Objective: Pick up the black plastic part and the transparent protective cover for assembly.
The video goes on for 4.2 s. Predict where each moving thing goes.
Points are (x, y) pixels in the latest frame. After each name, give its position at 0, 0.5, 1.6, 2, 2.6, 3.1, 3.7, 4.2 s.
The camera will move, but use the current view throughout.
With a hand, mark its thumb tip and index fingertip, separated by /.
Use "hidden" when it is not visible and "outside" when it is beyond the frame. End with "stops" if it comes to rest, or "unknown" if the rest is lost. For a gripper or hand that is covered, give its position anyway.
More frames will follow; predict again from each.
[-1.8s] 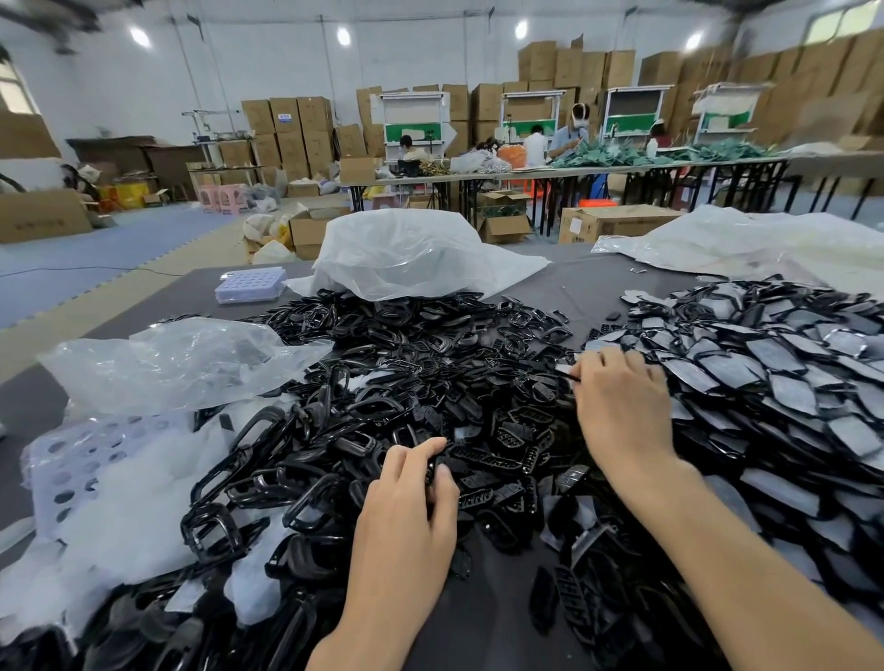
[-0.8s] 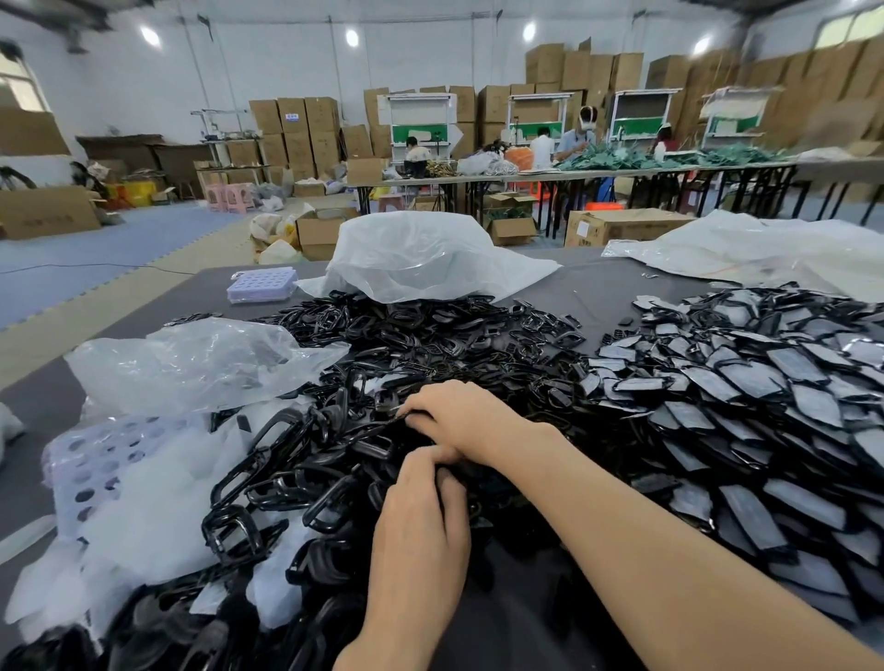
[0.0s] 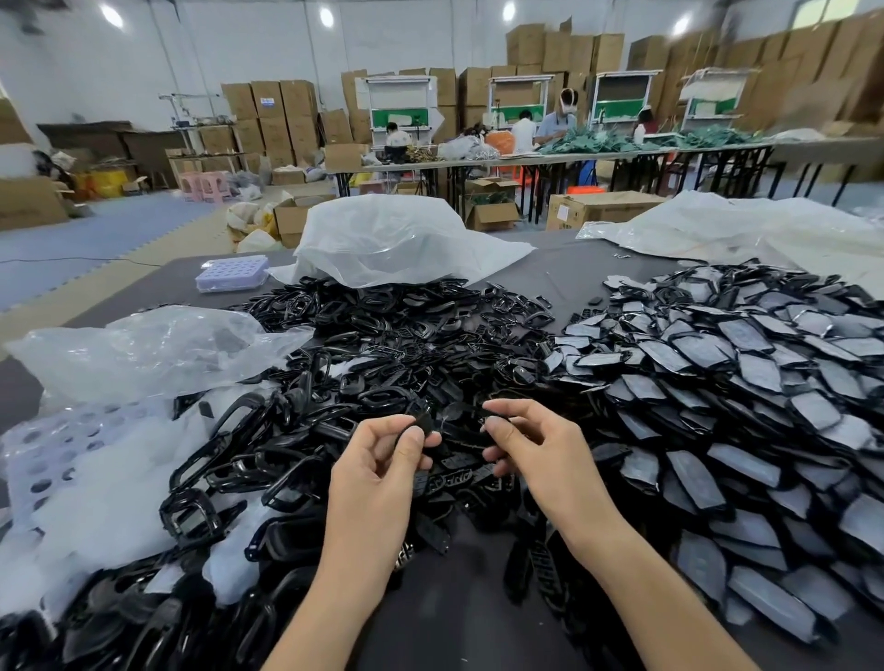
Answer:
black plastic oval frame: (477, 419) (471, 425) (459, 444) (467, 440) (470, 437) (473, 435) (480, 425) (489, 412)
black plastic insert: (420, 423) (404, 429) (438, 444) (455, 440) (459, 437) (463, 435) (469, 425) (483, 409)
translucent protective cover: hidden hidden hidden hidden (303, 506) (306, 505) (362, 461) (439, 419)
left hand: (416, 433)/(419, 425) (410, 436)/(409, 401) (436, 447)/(446, 430) (242, 550)/(246, 517) (292, 523)/(290, 504) (297, 514)/(308, 487) (364, 450)/(365, 458) (422, 402)/(428, 421)
right hand: (489, 422)/(482, 408) (495, 427)/(486, 403) (450, 457)/(447, 438) (461, 443)/(466, 428) (466, 442)/(468, 427) (471, 440)/(473, 426) (477, 430)/(479, 418) (493, 415)/(495, 404)

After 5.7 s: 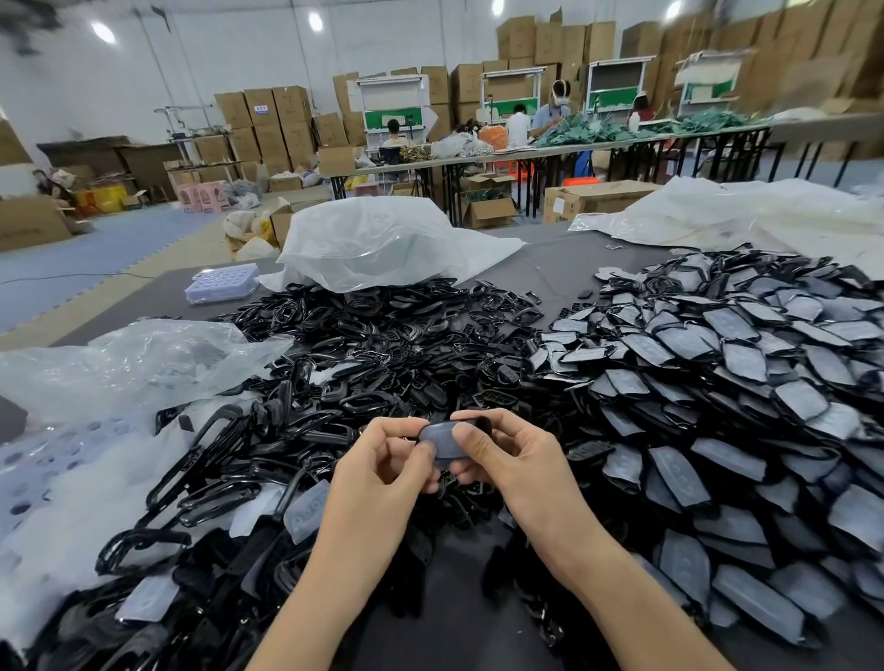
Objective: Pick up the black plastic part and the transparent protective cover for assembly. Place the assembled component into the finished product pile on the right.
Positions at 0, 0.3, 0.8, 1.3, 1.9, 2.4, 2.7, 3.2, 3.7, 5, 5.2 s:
black plastic oval frame: (460, 434) (464, 435) (474, 440) (475, 442) (477, 442) (461, 433) (459, 434) (465, 426) (439, 446) (454, 448) (566, 341)
translucent protective cover: (445, 440) (455, 436) (469, 439) (468, 442) (472, 442) (453, 434) (451, 435) (460, 425) (434, 446) (448, 448) (560, 338)
left hand: (427, 446)/(429, 434) (420, 440)/(438, 425) (441, 446)/(457, 426) (431, 446)/(457, 426) (446, 452)/(463, 439) (430, 441)/(439, 427) (430, 438)/(441, 419) (474, 488)/(503, 446) (438, 440)/(442, 435) (416, 443)/(444, 428) (447, 460)/(456, 419)
right hand: (456, 430)/(448, 421) (459, 431)/(457, 415) (450, 441)/(448, 427) (452, 436)/(449, 425) (449, 441)/(455, 430) (463, 433)/(452, 416) (469, 424)/(458, 423) (479, 421)/(473, 424) (452, 440)/(448, 441) (466, 440)/(451, 438) (582, 342)/(571, 333)

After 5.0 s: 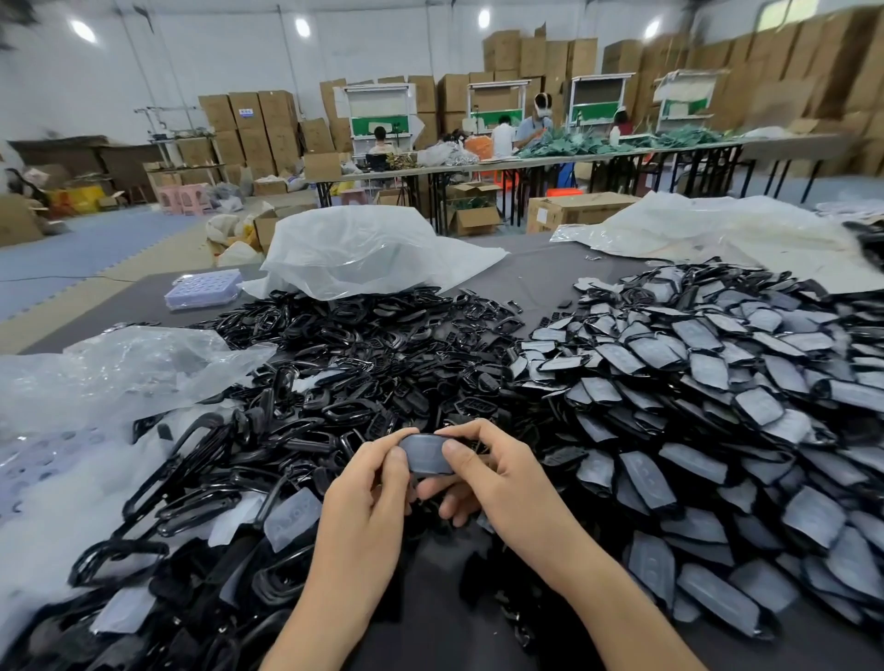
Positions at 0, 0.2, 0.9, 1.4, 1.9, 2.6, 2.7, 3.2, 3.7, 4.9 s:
black plastic oval frame: (434, 454) (542, 350) hidden hidden hidden hidden hidden hidden hidden hidden
translucent protective cover: (428, 454) (536, 348) hidden hidden hidden hidden hidden hidden hidden hidden
black plastic oval frame: hidden hidden hidden (426, 435) (406, 413) (443, 442) (436, 447) (438, 455) (463, 442) (420, 451)
black plastic insert: hidden hidden hidden (365, 433) (351, 433) (421, 450) (424, 453) (425, 458) (452, 442) hidden
translucent protective cover: (291, 519) (291, 519) (291, 519) (291, 519) (291, 519) (291, 519) (291, 519) (291, 519) (290, 519) (411, 449)
left hand: (397, 450)/(424, 434) (426, 466)/(435, 426) (410, 491)/(397, 484) (363, 438)/(373, 480) (347, 429)/(361, 415) (418, 458)/(422, 455) (419, 460)/(420, 456) (425, 464)/(430, 446) (305, 509)/(296, 510) (401, 447)/(392, 433)
right hand: (445, 446)/(431, 444) (556, 352)/(547, 343) (436, 465)/(428, 442) (422, 437)/(419, 429) (407, 414)/(410, 419) (451, 440)/(451, 428) (453, 436)/(440, 432) (424, 458)/(423, 444) (458, 434)/(458, 428) (440, 433)/(418, 435)

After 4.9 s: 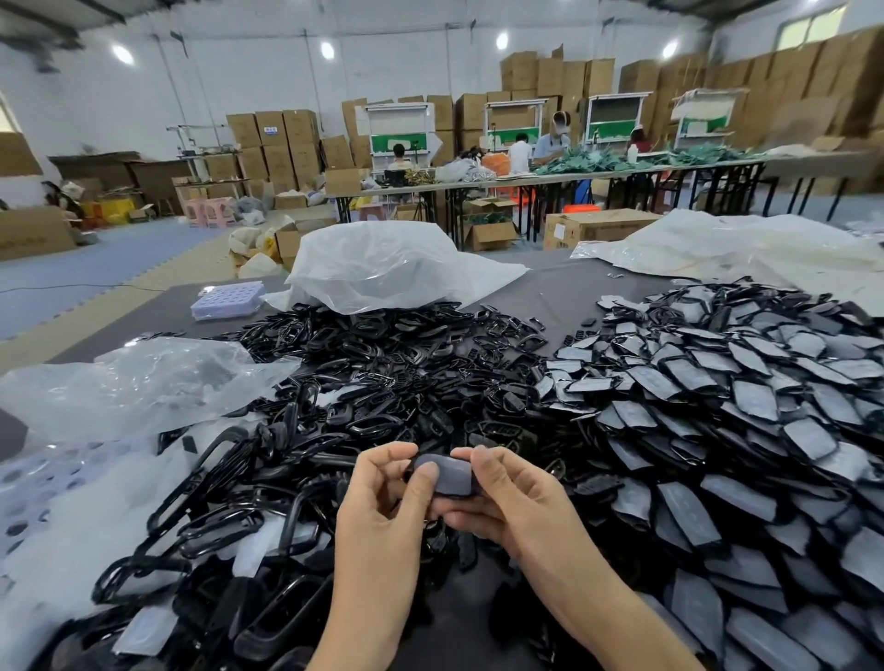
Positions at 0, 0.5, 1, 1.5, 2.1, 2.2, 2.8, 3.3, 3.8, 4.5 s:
black plastic oval frame: (450, 476) (467, 476) (480, 480) (476, 478) (472, 474) (472, 476) (502, 492) (500, 486) (499, 493) (472, 478)
translucent protective cover: (443, 475) (458, 476) (475, 479) (469, 478) (464, 475) (464, 477) (499, 492) (495, 484) (496, 492) (468, 478)
left hand: (429, 470)/(421, 456) (432, 479)/(440, 462) (449, 486)/(462, 464) (443, 486)/(453, 471) (443, 482)/(453, 464) (443, 485)/(457, 467) (468, 495)/(492, 481) (474, 522)/(510, 495) (468, 522)/(495, 490) (438, 480)/(452, 475)
right hand: (472, 458)/(447, 458) (460, 477)/(455, 456) (458, 479)/(449, 470) (457, 479)/(453, 460) (473, 463)/(462, 457) (469, 464)/(463, 461) (479, 465)/(493, 477) (484, 461)/(499, 476) (482, 466)/(497, 478) (458, 482)/(452, 459)

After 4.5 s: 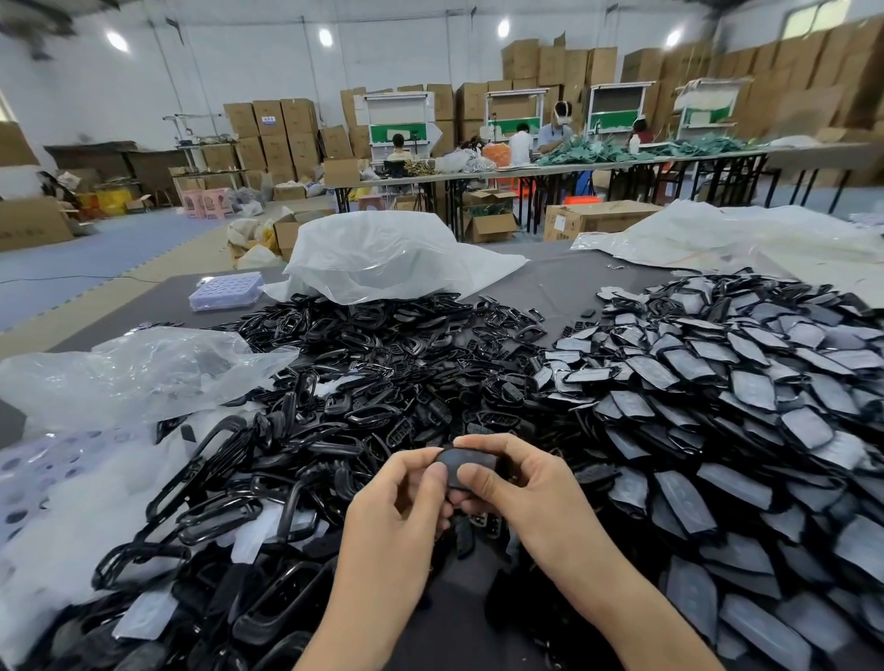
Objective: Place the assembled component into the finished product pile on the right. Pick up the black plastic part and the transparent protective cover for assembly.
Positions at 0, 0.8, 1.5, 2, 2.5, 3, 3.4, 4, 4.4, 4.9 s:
black plastic oval frame: (470, 466) (684, 334) hidden hidden hidden hidden hidden hidden hidden hidden
translucent protective cover: (466, 466) (682, 331) hidden hidden hidden hidden hidden hidden hidden hidden
black plastic oval frame: hidden hidden hidden (382, 418) (467, 435) (472, 443) (493, 430) (475, 433) (452, 448) (436, 465)
black plastic insert: hidden hidden hidden hidden (403, 460) (394, 457) (418, 456) (427, 454) (433, 454) (429, 466)
left hand: (436, 468)/(450, 463) (495, 549)/(477, 489) (436, 501)/(428, 483) (397, 459)/(397, 461) (380, 453)/(403, 454) (399, 461)/(384, 399) (427, 461)/(444, 442) (418, 456)/(442, 442) (427, 462)/(434, 450) (430, 469)/(429, 437)
right hand: (456, 470)/(450, 447) (673, 315)/(720, 306) (437, 408)/(435, 373) (393, 422)/(394, 408) (476, 431)/(466, 426) (478, 429)/(469, 429) (507, 423)/(495, 405) (492, 434)/(481, 414) (470, 446)/(452, 427) (456, 454)/(432, 443)

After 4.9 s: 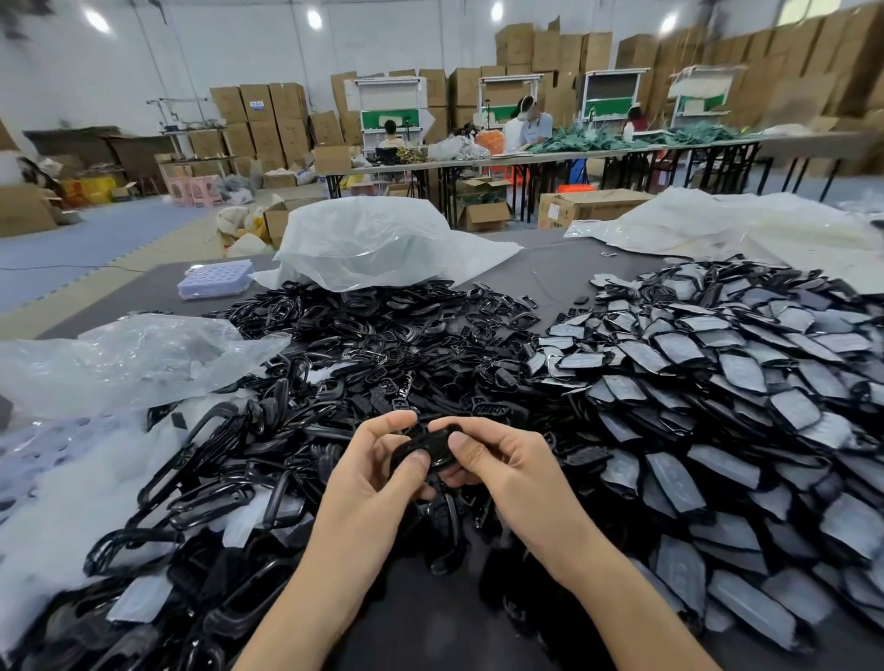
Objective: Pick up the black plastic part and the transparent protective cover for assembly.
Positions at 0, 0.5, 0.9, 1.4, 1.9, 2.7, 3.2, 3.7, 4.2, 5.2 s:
black plastic oval frame: (430, 448) (444, 441) (456, 434) (464, 420) (469, 416) (485, 405) (443, 429) (436, 439) (446, 440) (460, 444)
black plastic insert: (423, 450) (434, 442) (446, 434) (455, 417) (460, 413) (480, 399) hidden hidden hidden hidden
translucent protective cover: hidden hidden (248, 501) (294, 504) (294, 445) (454, 463) (441, 450) (427, 445) (437, 443) (451, 446)
left hand: (423, 453)/(422, 421) (266, 496)/(262, 478) (225, 495)/(231, 518) (288, 517)/(277, 487) (301, 469)/(293, 483) (446, 450)/(459, 433) (423, 441)/(423, 438) (415, 436)/(407, 423) (420, 444)/(414, 430) (426, 450)/(440, 440)
right hand: (449, 437)/(425, 426) (450, 437)/(450, 430) (459, 432)/(458, 423) (469, 421)/(467, 410) (473, 417)/(475, 406) (491, 409)/(491, 398) (446, 434)/(447, 421) (444, 434)/(435, 426) (448, 431)/(445, 415) (440, 435)/(443, 425)

